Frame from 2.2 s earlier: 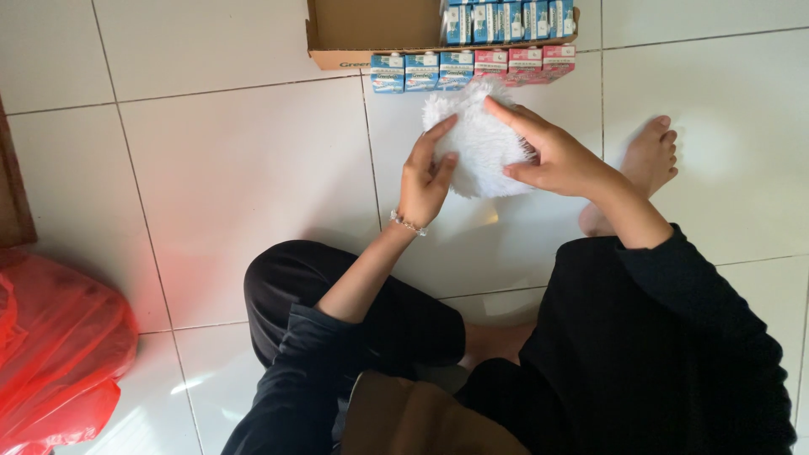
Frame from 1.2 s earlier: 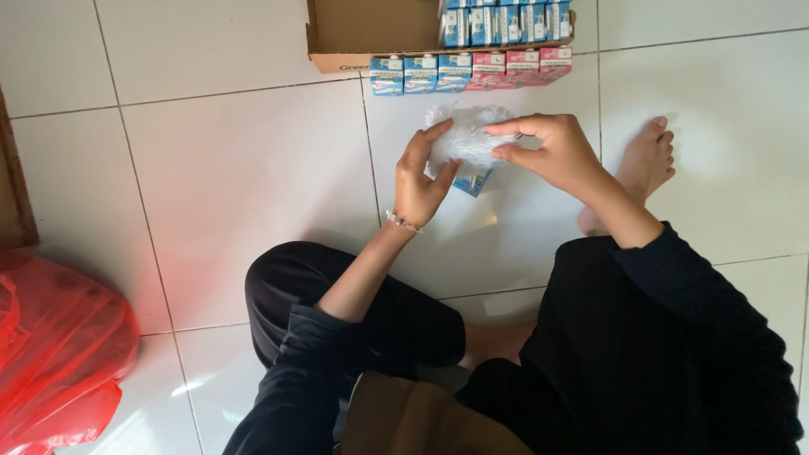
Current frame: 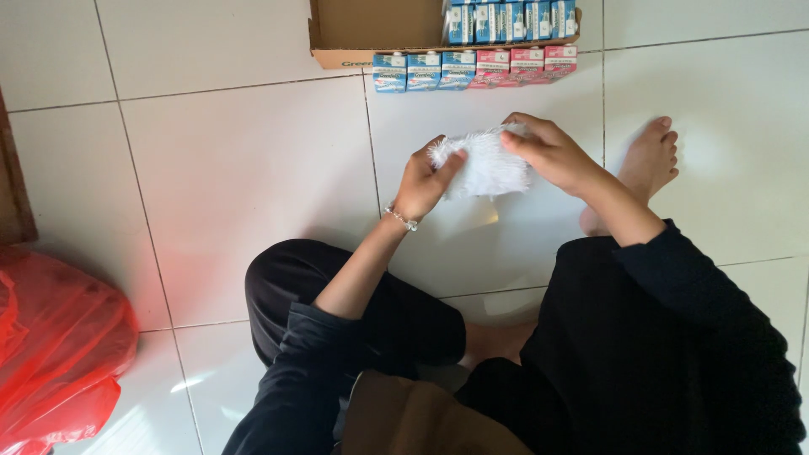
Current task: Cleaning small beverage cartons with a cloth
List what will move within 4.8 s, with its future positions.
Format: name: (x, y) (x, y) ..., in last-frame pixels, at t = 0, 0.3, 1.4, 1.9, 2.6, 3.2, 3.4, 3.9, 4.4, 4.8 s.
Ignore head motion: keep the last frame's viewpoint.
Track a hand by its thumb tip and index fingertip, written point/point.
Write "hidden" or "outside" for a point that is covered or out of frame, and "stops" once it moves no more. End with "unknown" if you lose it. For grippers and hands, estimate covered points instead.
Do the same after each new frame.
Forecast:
white fluffy cloth: (483, 162) (482, 154) (478, 140) (494, 128) (517, 142) (508, 132) (489, 136) (468, 145) (460, 204) (494, 128)
small blue milk carton: (477, 184) (477, 184) (477, 184) (477, 184) (484, 176) (484, 167) (483, 165) (469, 172) (457, 157) (460, 158)
left hand: (461, 154)/(462, 158) (469, 158)/(462, 150) (474, 165)/(450, 143) (492, 173)/(474, 148) (469, 202)/(469, 161) (480, 188)/(476, 151) (491, 177)/(472, 146) (436, 143)/(474, 152) (449, 141)/(461, 148) (439, 134)/(468, 137)
right hand: (500, 136)/(500, 149) (492, 169)/(493, 126) (477, 154)/(472, 125) (498, 117)/(495, 106) (524, 131)/(520, 118) (516, 131)/(515, 109) (487, 141)/(493, 128) (478, 150)/(467, 146) (451, 209)/(454, 203) (494, 136)/(493, 121)

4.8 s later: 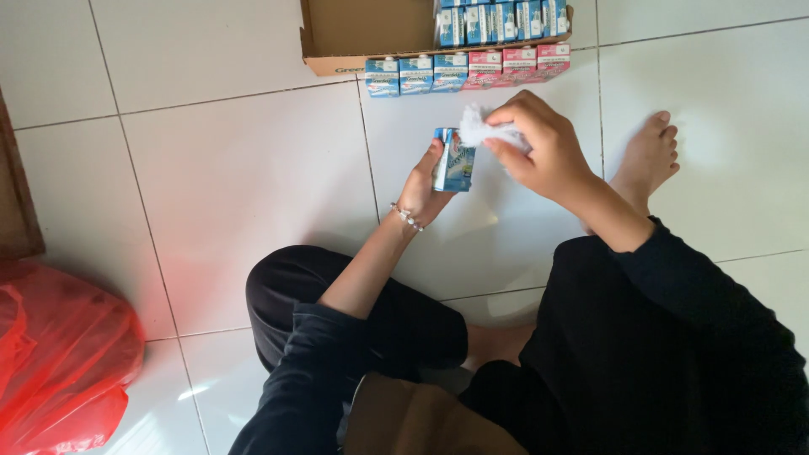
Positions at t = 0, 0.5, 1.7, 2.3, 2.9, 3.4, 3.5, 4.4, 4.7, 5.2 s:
white fluffy cloth: (487, 129) (449, 189) (479, 148) (462, 193) (453, 173) (480, 147) (474, 148) (457, 152) (476, 151) (476, 189)
small blue milk carton: (454, 161) (441, 154) (446, 157) (438, 149) (444, 155) (442, 150) (439, 150) (452, 150) stops
left hand: (434, 137)/(465, 138) (415, 134)/(450, 142) (434, 140)/(463, 152) (419, 144)/(450, 141) (423, 143)/(455, 144) (430, 138)/(451, 146) (428, 135)/(448, 143) (422, 133)/(463, 145) (425, 141)/(466, 160) (424, 136)/(464, 151)
right hand: (487, 138)/(485, 122) (447, 190)/(448, 183) (473, 154)/(474, 142) (462, 202)/(465, 192) (455, 181)/(453, 171) (482, 150)/(477, 143) (481, 151)/(477, 147) (466, 160)/(462, 161) (476, 153)/(480, 142) (477, 196)/(482, 189)

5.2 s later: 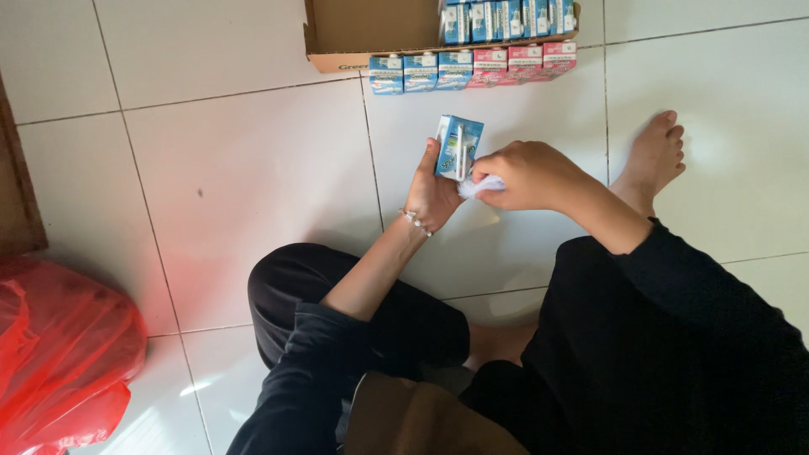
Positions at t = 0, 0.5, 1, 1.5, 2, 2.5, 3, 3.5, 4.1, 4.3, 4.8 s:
white fluffy cloth: (480, 186) (515, 130) (513, 132) (521, 125) (463, 181) (471, 173) (492, 139) (486, 170) (471, 193) (481, 190) (498, 303)
small blue milk carton: (458, 148) (477, 152) (469, 160) (470, 165) (466, 157) (462, 160) (459, 167) stops
left hand: (429, 132)/(469, 148) (482, 170)/(450, 132) (475, 162)/(465, 132) (453, 142)/(474, 134) (439, 145)/(457, 137) (440, 143)/(457, 136) (434, 135)/(468, 147) (429, 133)/(459, 145) (439, 144)/(468, 161) (436, 141)/(465, 153) (433, 140)/(472, 147)
right hand: (482, 193)/(487, 186) (516, 140)/(515, 126) (512, 135)/(507, 122) (516, 126)/(514, 113) (464, 186)/(460, 171) (471, 179)/(468, 163) (488, 147)/(496, 133) (478, 175)/(486, 166) (465, 195)/(474, 194) (480, 192)/(489, 187) (467, 331)/(501, 378)

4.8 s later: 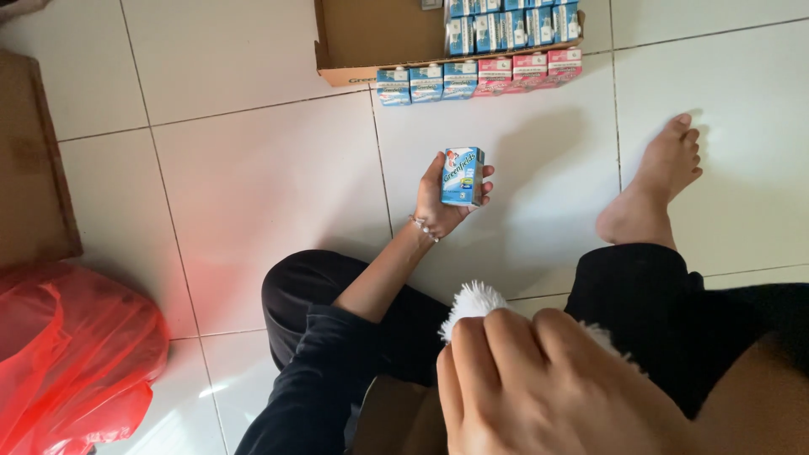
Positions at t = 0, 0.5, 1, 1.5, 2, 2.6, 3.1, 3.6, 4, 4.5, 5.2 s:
white fluffy cloth: (493, 313) (507, 352) (512, 358) (519, 340) (523, 341) (542, 339) (545, 300) (549, 263) (499, 163) (483, 185) (494, 198)
right hand: (461, 341)/(497, 388) (483, 379)/(522, 437) (453, 400)/(503, 435) (464, 378)/(512, 424) (471, 352)/(521, 412) (656, 345)/(717, 406) unknown

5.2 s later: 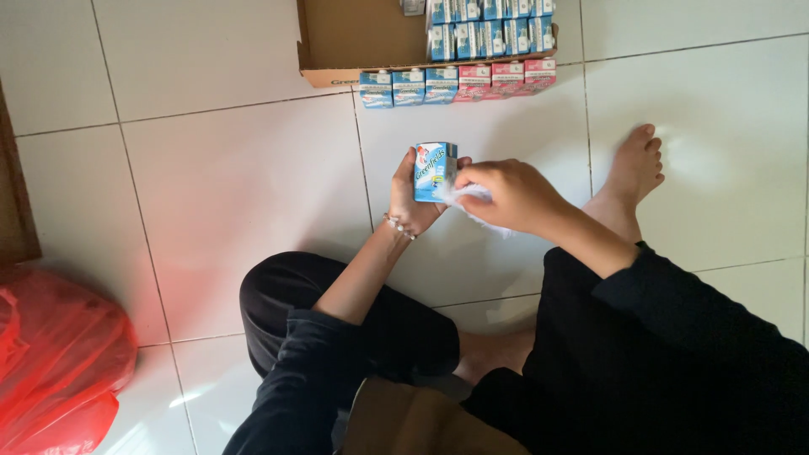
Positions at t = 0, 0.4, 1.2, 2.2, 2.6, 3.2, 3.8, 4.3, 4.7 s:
white fluffy cloth: (466, 197) (446, 190) (443, 199) (459, 168) (454, 178) (472, 152) (444, 194) (451, 206) (467, 167)
small blue milk carton: (435, 172) (452, 184) (443, 172) (454, 184) (449, 179) (451, 182) (444, 174) (441, 173) (447, 179)
left hand: (416, 148)/(448, 155) (435, 156)/(454, 150) (423, 152)/(444, 143) (438, 158)/(458, 152) (429, 155)/(453, 142) (421, 153)/(452, 137) (421, 158)/(443, 146) (424, 150)/(438, 142) (429, 150)/(450, 142)
right hand: (466, 197)/(462, 188) (452, 194)/(448, 183) (451, 207)/(444, 192) (467, 181)/(464, 164) (463, 186)/(458, 168) (485, 156)/(475, 145) (450, 202)/(456, 198) (453, 207)/(450, 203) (464, 168)/(459, 154)

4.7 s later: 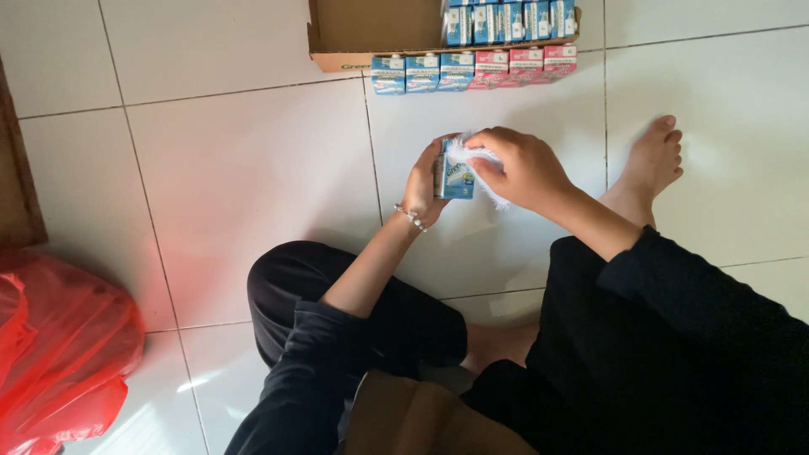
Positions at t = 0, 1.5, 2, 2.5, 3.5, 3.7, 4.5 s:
white fluffy cloth: (477, 159) (478, 196) (481, 173) (477, 158) (488, 162) (483, 168) (442, 167)
small blue milk carton: (455, 171) (433, 161) (442, 165) (438, 160) (452, 157) (458, 166) (458, 164)
left hand: (437, 140)/(459, 133) (411, 135)/(442, 139) (419, 136)/(450, 143) (419, 143)/(441, 145) (429, 130)/(461, 147) (440, 139)/(466, 158) (446, 141)/(474, 144)
right hand: (474, 160)/(469, 146) (466, 188)/(461, 177) (471, 169)/(471, 159) (480, 167)/(472, 149) (482, 152)/(477, 139) (474, 164)/(470, 149) (459, 181)/(447, 178)

